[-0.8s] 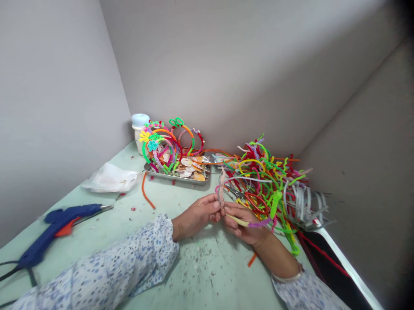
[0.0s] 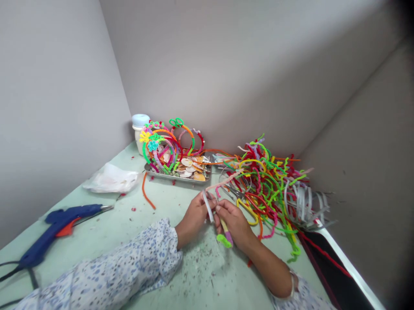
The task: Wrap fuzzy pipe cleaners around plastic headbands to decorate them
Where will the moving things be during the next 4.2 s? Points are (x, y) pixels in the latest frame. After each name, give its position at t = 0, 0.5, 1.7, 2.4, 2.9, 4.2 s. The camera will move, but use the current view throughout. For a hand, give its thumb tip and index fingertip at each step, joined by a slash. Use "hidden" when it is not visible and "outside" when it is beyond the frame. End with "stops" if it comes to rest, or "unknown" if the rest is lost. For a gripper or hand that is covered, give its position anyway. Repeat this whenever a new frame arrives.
plastic headband with green, purple and cream wrapping: (221, 219) (222, 216) (227, 211) (226, 214) stops
pale pink pipe cleaner: (219, 183) (214, 185) (219, 182) (203, 185) (198, 184) (197, 181)
right hand: (216, 206)/(216, 212) (220, 202)/(217, 209) (225, 199)/(223, 206) (223, 200)/(221, 207) (220, 201)/(219, 210) (223, 204)/(221, 212)

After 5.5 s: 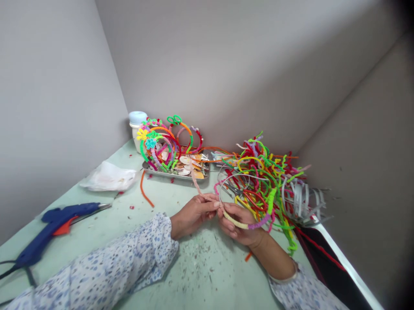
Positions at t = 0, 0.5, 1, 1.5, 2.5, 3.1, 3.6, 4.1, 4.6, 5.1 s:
plastic headband with green, purple and cream wrapping: (226, 215) (227, 217) (226, 214) (225, 214) (225, 215) (225, 215) (226, 215) (227, 214) (222, 219) (217, 216)
pale pink pipe cleaner: (196, 184) (196, 186) (210, 180) (219, 182) (221, 174) (221, 176) (222, 180) (222, 181) (209, 185) (211, 177)
left hand: (222, 205)/(221, 207) (222, 206)/(221, 207) (220, 200)/(218, 202) (218, 200)/(219, 200) (220, 203)/(220, 204) (221, 205)/(221, 204) (221, 204)/(221, 203) (221, 203)/(222, 203) (223, 204)/(218, 206) (217, 198)/(213, 200)
right hand: (223, 205)/(219, 215) (221, 209)/(222, 218) (219, 202)/(220, 211) (218, 201)/(222, 209) (219, 202)/(220, 211) (219, 204)/(219, 214) (222, 206)/(220, 212) (223, 207)/(221, 212) (217, 206)/(215, 215) (214, 204)/(214, 212)

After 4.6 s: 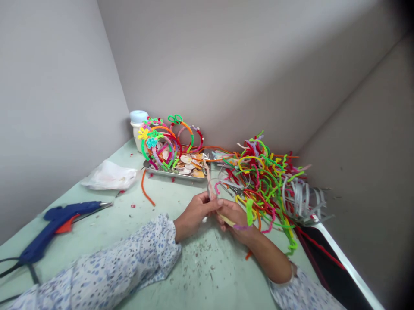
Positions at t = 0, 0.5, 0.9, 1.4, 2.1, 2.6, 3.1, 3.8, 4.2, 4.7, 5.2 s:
plastic headband with green, purple and cream wrapping: (223, 218) (218, 215) (219, 214) (227, 209) (227, 209) (221, 214) (223, 214) (225, 212) (227, 213) (228, 217) (226, 214)
pale pink pipe cleaner: (210, 184) (212, 176) (215, 179) (216, 180) (206, 183) (196, 183) (197, 180) (196, 180) (198, 183) (199, 183) (201, 181)
left hand: (224, 203)/(219, 205) (218, 197)/(214, 199) (214, 195)/(213, 196) (213, 195)/(212, 195) (221, 198)/(218, 194) (219, 196)/(218, 202) (217, 197)/(214, 203) (219, 198)/(217, 203) (220, 201)/(218, 205) (222, 206)/(219, 207) (222, 203)/(221, 203)
right hand: (218, 205)/(216, 214) (215, 203)/(215, 211) (216, 200)/(216, 210) (226, 194)/(221, 200) (225, 194)/(223, 203) (219, 200)/(217, 208) (219, 200)/(219, 209) (222, 202)/(221, 210) (223, 207)/(223, 212) (224, 211)/(224, 216) (223, 204)/(222, 214)

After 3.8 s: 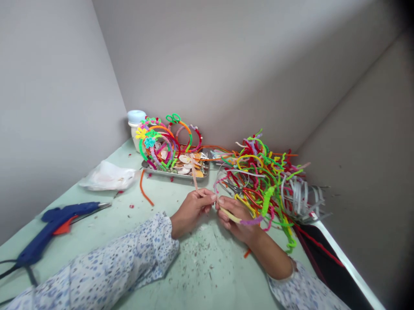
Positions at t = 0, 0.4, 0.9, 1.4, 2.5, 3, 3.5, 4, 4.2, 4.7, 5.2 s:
pale pink pipe cleaner: (195, 179) (197, 182) (197, 182) (200, 180) (210, 179) (218, 187) (220, 184) (221, 184) (221, 184) (221, 181) (220, 178)
right hand: (220, 201)/(220, 209) (221, 205)/(221, 211) (223, 209)/(223, 215) (222, 203)/(220, 212) (219, 198)/(219, 205) (218, 199)/(218, 206) (217, 198)/(218, 206) (217, 199)/(219, 208) (217, 199)/(219, 207) (216, 199)/(218, 208) (221, 202)/(219, 212)

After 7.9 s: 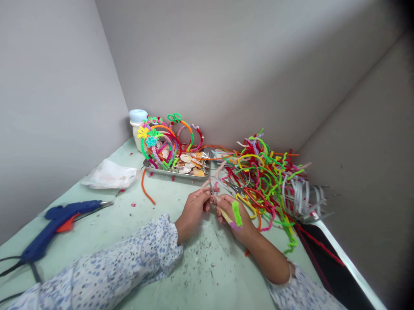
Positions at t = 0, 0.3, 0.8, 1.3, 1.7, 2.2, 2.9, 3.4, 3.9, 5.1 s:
plastic headband with green, purple and cream wrapping: (221, 211) (224, 209) (227, 204) (221, 211) (222, 213) (225, 211) (224, 210) (225, 209) stops
pale pink pipe cleaner: (212, 178) (212, 177) (198, 197) (195, 185) (195, 184) (197, 184) (195, 187) (196, 189) (197, 188) (195, 191)
left hand: (211, 193)/(217, 196) (212, 191)/(216, 194) (221, 198)/(220, 201) (219, 194)/(218, 200) (217, 194)/(214, 202) (219, 195)/(214, 204) (218, 195)/(213, 202) (219, 197)/(215, 203) stops
right hand: (218, 197)/(217, 207) (221, 195)/(219, 203) (224, 192)/(223, 198) (219, 196)/(219, 204) (219, 197)/(217, 206) (221, 197)/(220, 206) stops

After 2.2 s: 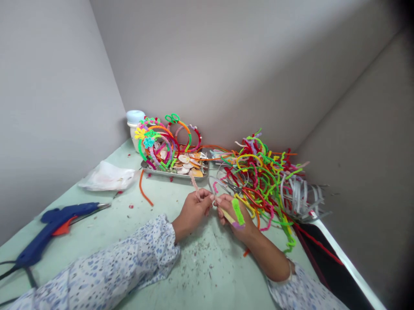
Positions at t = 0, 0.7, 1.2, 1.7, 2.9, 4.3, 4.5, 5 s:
pale pink pipe cleaner: (195, 185) (193, 188) (194, 190) (195, 189) (193, 192) (195, 194) (196, 184) (199, 179)
left hand: (217, 196)/(212, 205) (216, 196)/(211, 203) (217, 198)/(213, 204) (218, 200)/(215, 206) (216, 200)/(215, 205) (219, 201)/(217, 199) (218, 198)/(215, 196) (217, 198)/(215, 200)
right hand: (219, 198)/(218, 207) (218, 198)/(217, 208) (218, 197)/(220, 209) (218, 200)/(219, 208) (219, 201)/(220, 207) (221, 207)/(224, 214) (221, 200)/(223, 208) (216, 199)/(219, 208)

